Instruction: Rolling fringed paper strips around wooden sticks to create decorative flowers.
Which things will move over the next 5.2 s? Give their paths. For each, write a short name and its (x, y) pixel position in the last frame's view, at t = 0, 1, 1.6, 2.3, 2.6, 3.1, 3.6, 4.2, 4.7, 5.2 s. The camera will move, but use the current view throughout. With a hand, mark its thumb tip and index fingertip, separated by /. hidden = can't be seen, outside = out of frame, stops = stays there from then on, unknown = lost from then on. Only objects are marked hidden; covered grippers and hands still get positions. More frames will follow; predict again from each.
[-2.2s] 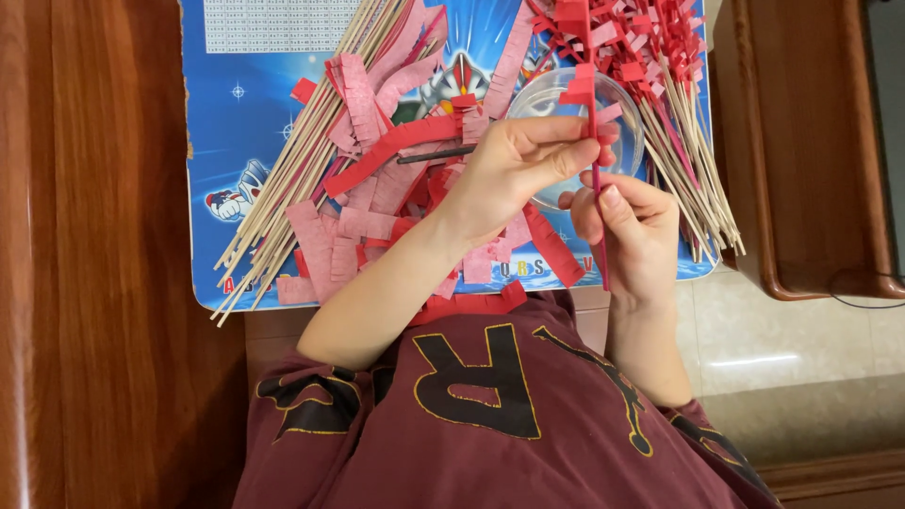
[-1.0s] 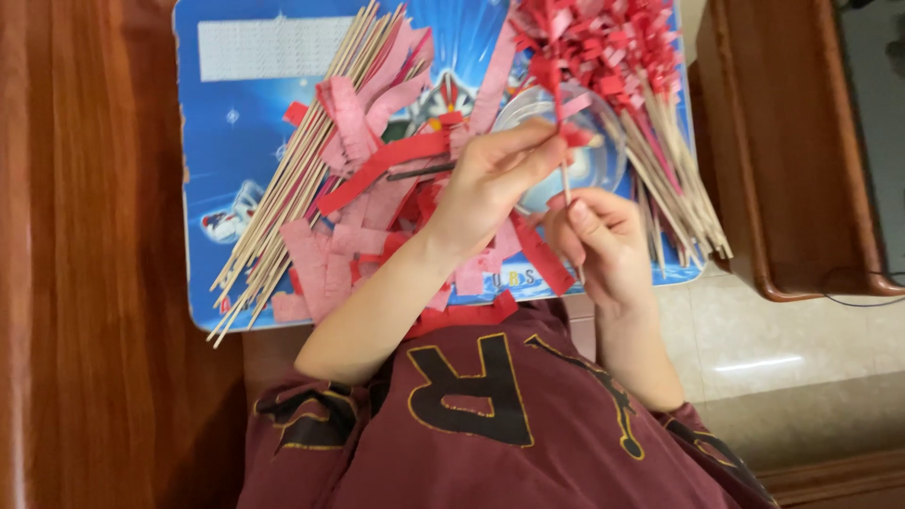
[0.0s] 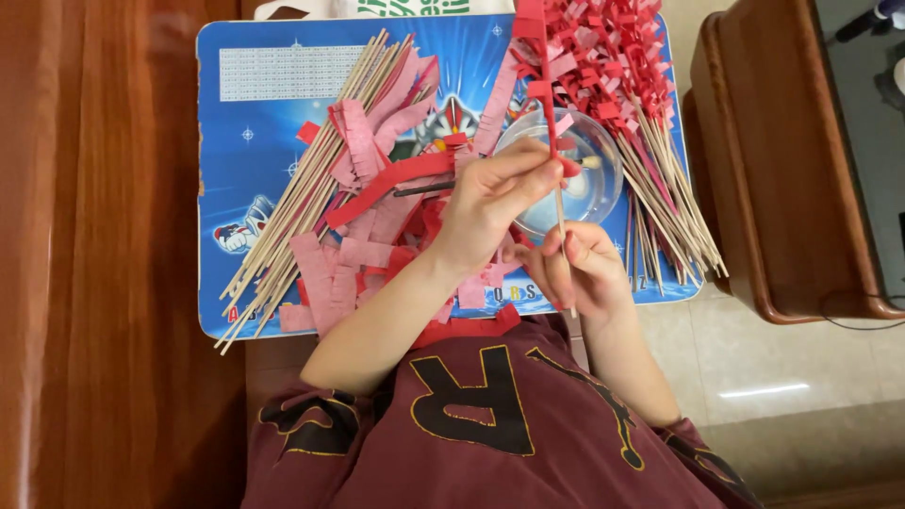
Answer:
wooden stick wrapped in red paper fringe: (550, 130) (543, 128) (561, 129) (691, 134) (682, 125) (658, 130) (658, 130) (658, 130) (658, 130) hidden
thin wooden stick with a pink side: hidden hidden hidden hidden hidden hidden hidden (330, 87) (304, 96) (726, 223)
left hand: (549, 171)/(568, 169) (544, 169)/(560, 160) (560, 193)/(565, 175) (518, 155)/(542, 129) (458, 135)/(487, 113) (360, 139)/(355, 100) (308, 143)/(308, 140) (298, 138)/(298, 138) (295, 117)/(286, 116) (427, 153)/(426, 139)
right hand: (578, 237)/(552, 251) (562, 221)/(543, 220) (570, 224)/(563, 216) (687, 180)/(684, 171) (690, 159)/(694, 145) (665, 175)/(674, 149) (590, 166)/(591, 152) (579, 171)/(582, 160) (579, 173)/(581, 162) (689, 188)/(643, 205)

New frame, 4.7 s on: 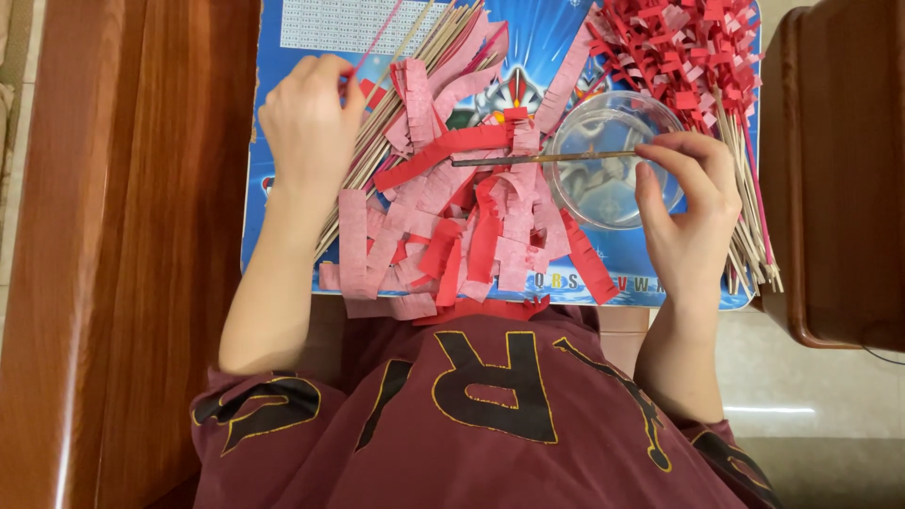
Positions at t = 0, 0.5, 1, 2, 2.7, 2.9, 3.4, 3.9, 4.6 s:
thin wooden stick with a pink side: (363, 59) (804, 242) (783, 189) (770, 198) (770, 197) (774, 199) (764, 196) (763, 196) (729, 179)
red and pink fringed paper strip: hidden hidden (419, 102) (419, 99) (383, 103) (382, 81) (399, 77) (404, 79) (365, 92)
left hand: (352, 80)/(343, 78) (482, 130)/(484, 116) (417, 72)/(411, 63) (408, 76)/(401, 63) (377, 19)/(382, 14) (395, 56)/(391, 33) (474, 153)/(474, 135) (471, 127)/(468, 117) (382, 14)/(385, 15)
right hand: (641, 169)/(645, 158) (767, 198)/(709, 211) (762, 150)/(724, 166) (760, 171)/(718, 178) (806, 183)/(748, 188) (801, 186)/(745, 191) (792, 187)/(742, 191) (787, 189)/(738, 193) (722, 185)/(722, 170)

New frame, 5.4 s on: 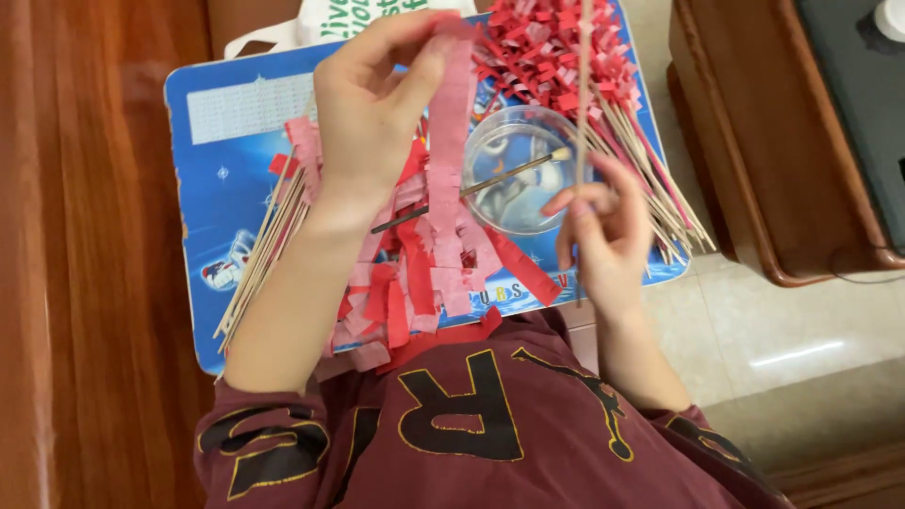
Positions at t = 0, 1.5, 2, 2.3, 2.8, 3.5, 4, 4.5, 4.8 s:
thin wooden stick with a pink side: (583, 134) (498, 136) (519, 131) (501, 138) (505, 132) (502, 139) (507, 139) (500, 147) (504, 159)
red and pink fringed paper strip: (448, 134) (471, 106) (474, 77) (455, 91) (501, 91) (506, 99) (501, 97) (492, 112) (492, 115)
left hand: (443, 50)/(438, 20) (443, 41)/(444, 18) (434, 18)/(436, 6) (463, 22)/(458, 6) (455, 13)/outside (442, 32)/(452, 2) (454, 48)/(454, 22) (449, 57)/(451, 32) (437, 60)/(446, 28)
right hand: (582, 199)/(600, 155) (527, 223)/(519, 197) (536, 219)/(531, 190) (526, 226)/(518, 197) (524, 223)/(518, 193) (528, 219)/(522, 185) stops

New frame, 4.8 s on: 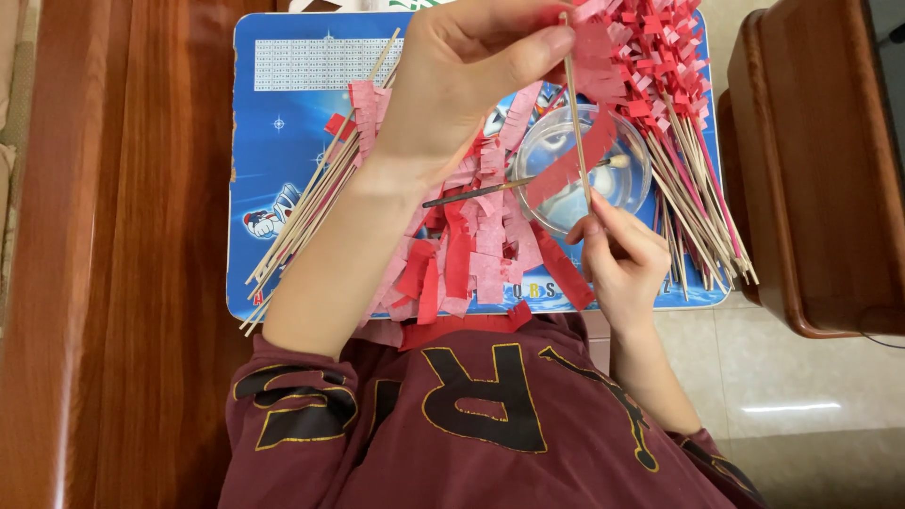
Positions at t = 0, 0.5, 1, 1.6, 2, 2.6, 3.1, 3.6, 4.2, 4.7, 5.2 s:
thin wooden stick with a pink side: (581, 156) (563, 159) (560, 168) (567, 145) (566, 143) (559, 143) (558, 144) (554, 145) (543, 147) (540, 149) (559, 145)
red and pink fringed paper strip: (604, 106) (582, 97) (585, 132) (533, 109) (550, 100) (550, 95) (550, 93) (541, 89) (530, 98) (522, 94) (567, 119)
left hand: (550, 40)/(566, 8) (547, 40)/(559, 18) (549, 42)/(557, 23) outside (470, 6)/outside (484, 8)/(501, 3) (477, 4)/outside (479, 9)/(500, 7) (479, 14)/(508, 18) (474, 21)/(508, 38) (526, 45)/(539, 25)
right hand: (589, 223)/(590, 189) (604, 202)/(615, 171) (618, 207)/(610, 177) (593, 204)/(610, 193) (597, 207)/(603, 198) (579, 214)/(581, 204) (581, 213)/(582, 203) (576, 216)/(578, 211) (565, 223)/(561, 217) (567, 225)/(559, 219) (577, 215)/(567, 219)

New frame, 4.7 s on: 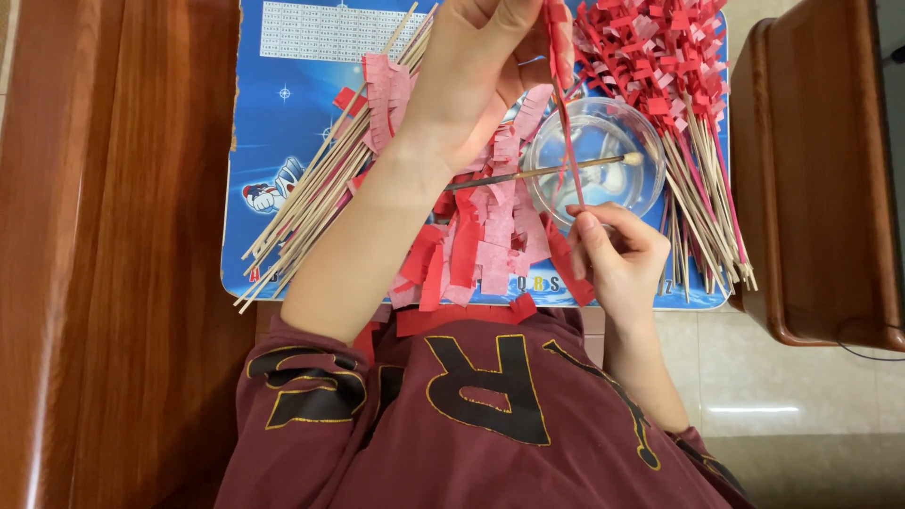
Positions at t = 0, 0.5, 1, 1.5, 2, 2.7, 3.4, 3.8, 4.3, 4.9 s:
thin wooden stick with a pink side: (568, 139) (588, 136) (580, 138) (580, 147) (578, 147) (581, 149) (591, 150) (597, 151) (603, 143) (598, 136)
red and pink fringed paper strip: (563, 78) (608, 108) (596, 97) (576, 140) (576, 127) (581, 135) (612, 116) (628, 133) (620, 121) (628, 122)
left hand: outside/(554, 17) (574, 26)/(588, 5) (570, 14)/outside (572, 38)/(604, 17) (575, 36)/(604, 26) (579, 47)/(614, 56) (586, 57)/(623, 62) (596, 79)/(627, 68) (597, 93)/(629, 80) (605, 88)/(627, 84)
right hand: (583, 219)/(574, 213) (593, 210)/(582, 213) (585, 216)/(567, 217) (588, 236)/(555, 244) (571, 230)/(561, 228) (581, 233)/(555, 246) (583, 223)/(561, 231) (585, 234)/(556, 244) stops

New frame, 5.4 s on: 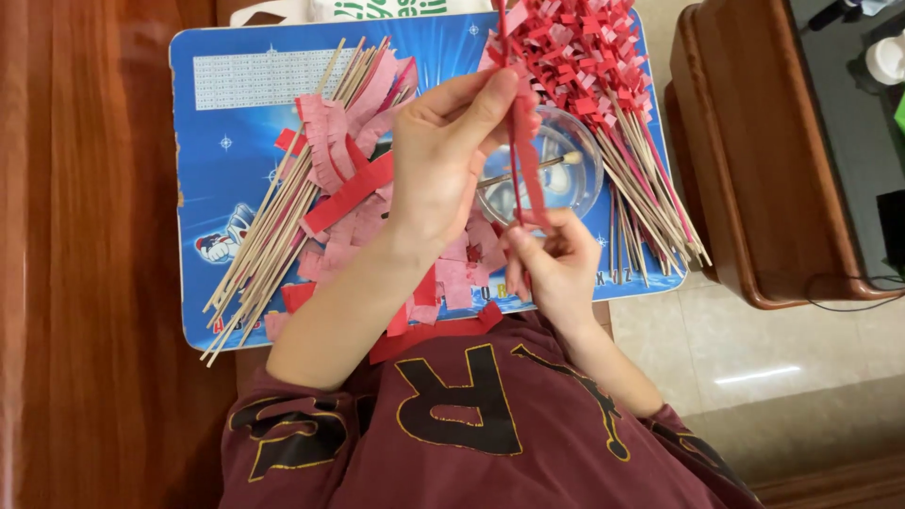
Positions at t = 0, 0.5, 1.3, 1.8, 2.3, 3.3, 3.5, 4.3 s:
thin wooden stick with a pink side: (512, 141) (523, 143) (531, 143) (534, 145) (523, 136) (508, 137) (499, 139) (523, 156)
red and pink fringed paper strip: (526, 127) (534, 136) (544, 119) (541, 136) (529, 133) (518, 124) (509, 125) (527, 136)
left hand: (497, 87)/(514, 74) (499, 94)/(533, 88) (521, 118)/(531, 94) (512, 134)/(540, 124) (501, 120)/(520, 102) (495, 120)/(499, 102) (486, 112)/(490, 103) (510, 134)/(518, 128)
right hand: (516, 236)/(521, 220) (534, 227)/(520, 211) (540, 216)/(519, 212) (545, 221)/(518, 224) (533, 210)/(514, 206) (567, 173)/(556, 157) (554, 181)/(542, 189) (608, 182)/(571, 164)

